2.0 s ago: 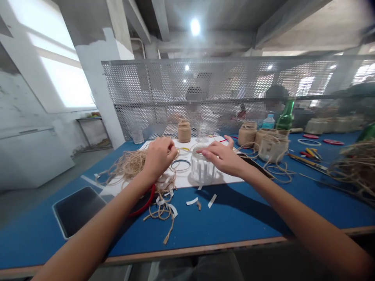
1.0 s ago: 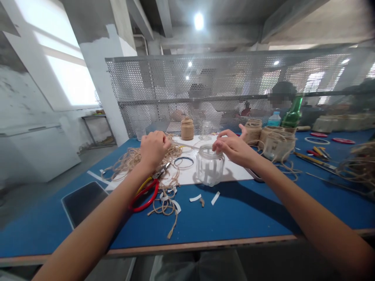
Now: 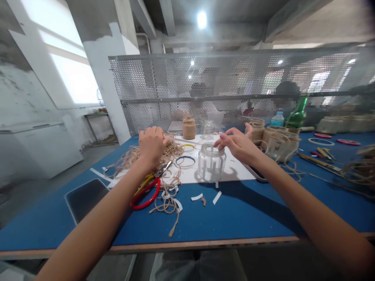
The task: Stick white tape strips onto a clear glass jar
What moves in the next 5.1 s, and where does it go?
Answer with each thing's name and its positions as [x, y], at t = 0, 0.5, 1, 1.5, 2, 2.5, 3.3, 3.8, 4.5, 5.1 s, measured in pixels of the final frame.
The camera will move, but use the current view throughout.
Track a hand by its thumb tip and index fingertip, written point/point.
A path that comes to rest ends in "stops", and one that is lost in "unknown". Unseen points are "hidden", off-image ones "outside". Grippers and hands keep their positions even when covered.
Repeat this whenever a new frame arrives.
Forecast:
long white tape backing strip: [185, 142] [182, 140] [181, 139] [175, 138] [176, 148] hidden hidden [172, 156] stops
left hand: [163, 137]/[162, 138] [160, 133]/[159, 134] [152, 131]/[151, 132] [148, 131]/[147, 132] [156, 137]/[155, 139] [185, 147]/[183, 150] [186, 149]/[181, 153] [201, 162]/[196, 170] [200, 163]/[195, 171] [200, 165]/[192, 172]
right hand: [220, 135]/[218, 153] [219, 137]/[217, 151] [223, 135]/[220, 150] [223, 135]/[218, 148] [217, 140]/[211, 152] [217, 139]/[213, 153] [212, 148]/[212, 159] [209, 153]/[219, 168] [209, 154]/[214, 171] [209, 155]/[211, 172]

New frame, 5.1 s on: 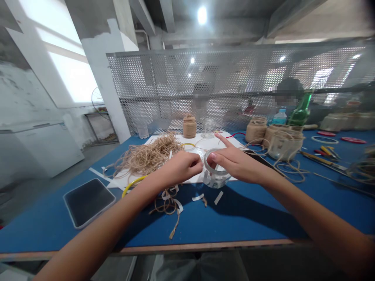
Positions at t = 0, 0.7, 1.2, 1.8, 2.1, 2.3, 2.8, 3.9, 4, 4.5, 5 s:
left hand: [201, 165]/[193, 173] [203, 169]/[194, 175] [203, 169]/[196, 175] [203, 171]/[195, 177] [203, 171]/[197, 177] [205, 170]/[198, 176] [205, 170]/[197, 178] [206, 169]/[200, 178] [207, 169]/[200, 177] [204, 168]/[200, 170] [205, 166]/[200, 169]
right hand: [211, 155]/[213, 173] [212, 156]/[214, 174] [211, 158]/[218, 174] [213, 158]/[220, 176] [212, 157]/[220, 175] [212, 158]/[220, 174] [212, 158]/[221, 174] [214, 157]/[223, 174] [214, 157]/[223, 173] [215, 155]/[220, 172] [214, 154]/[220, 171]

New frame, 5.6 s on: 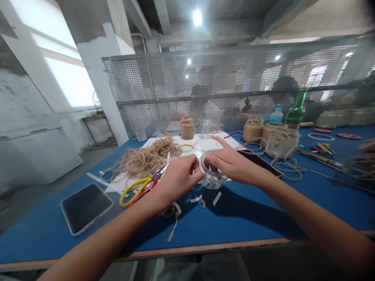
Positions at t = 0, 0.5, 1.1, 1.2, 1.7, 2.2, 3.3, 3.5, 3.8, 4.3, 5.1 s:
clear glass jar with white tape strips: [213, 171] [212, 171] [213, 170] [212, 170] [213, 169] [212, 170] [221, 162] [222, 162] stops
left hand: [198, 170]/[194, 173] [199, 168]/[196, 172] [193, 168]/[197, 166] [194, 170]/[201, 167] [196, 167]/[203, 166] [198, 161]/[198, 159] [179, 169]/[179, 173] [178, 167]/[178, 171] [179, 174]/[179, 177] [167, 158]/[167, 159] [201, 174]/[207, 170]
right hand: [208, 157]/[216, 173] [209, 157]/[217, 173] [209, 154]/[215, 171] [208, 153]/[214, 171] [209, 153]/[215, 170] [208, 153]/[212, 170] [228, 131]/[225, 148] [228, 132]/[225, 148] [229, 132]/[227, 147] [231, 130]/[226, 148] [230, 132]/[222, 146]

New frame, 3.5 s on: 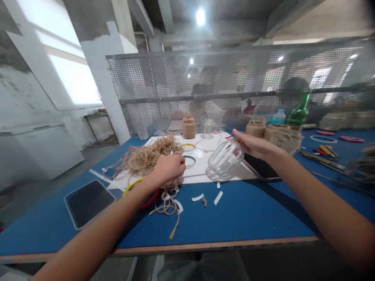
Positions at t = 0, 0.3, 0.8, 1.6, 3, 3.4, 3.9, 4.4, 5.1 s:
left hand: [181, 165]/[181, 170] [182, 172]/[182, 175] [170, 156]/[170, 157] [204, 172]/[209, 168] [215, 151]/[209, 155] [214, 150]/[207, 152] [209, 151]/[205, 156] [213, 149]/[206, 155] [213, 151]/[207, 156]
right hand: [232, 131]/[229, 148] [232, 131]/[230, 147] [235, 130]/[229, 148] [233, 132]/[226, 145] [222, 137]/[227, 161] [217, 139]/[222, 161] [218, 138]/[221, 161] [222, 136]/[227, 159] [217, 141]/[222, 161]

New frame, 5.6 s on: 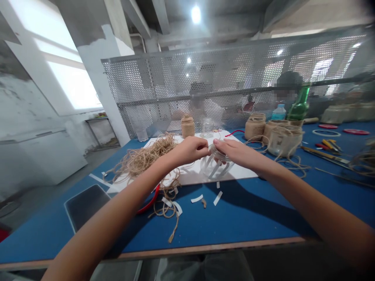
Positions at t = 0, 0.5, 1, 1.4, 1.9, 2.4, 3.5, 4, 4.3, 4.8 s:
left hand: [208, 151]/[202, 156] [206, 150]/[206, 152] [207, 151]/[208, 153] [207, 150]/[210, 152] [208, 151]/[208, 154] [210, 150]/[211, 152] [212, 149]/[209, 150] [209, 151]/[207, 153] [211, 155]/[207, 160] [209, 159]/[202, 164]

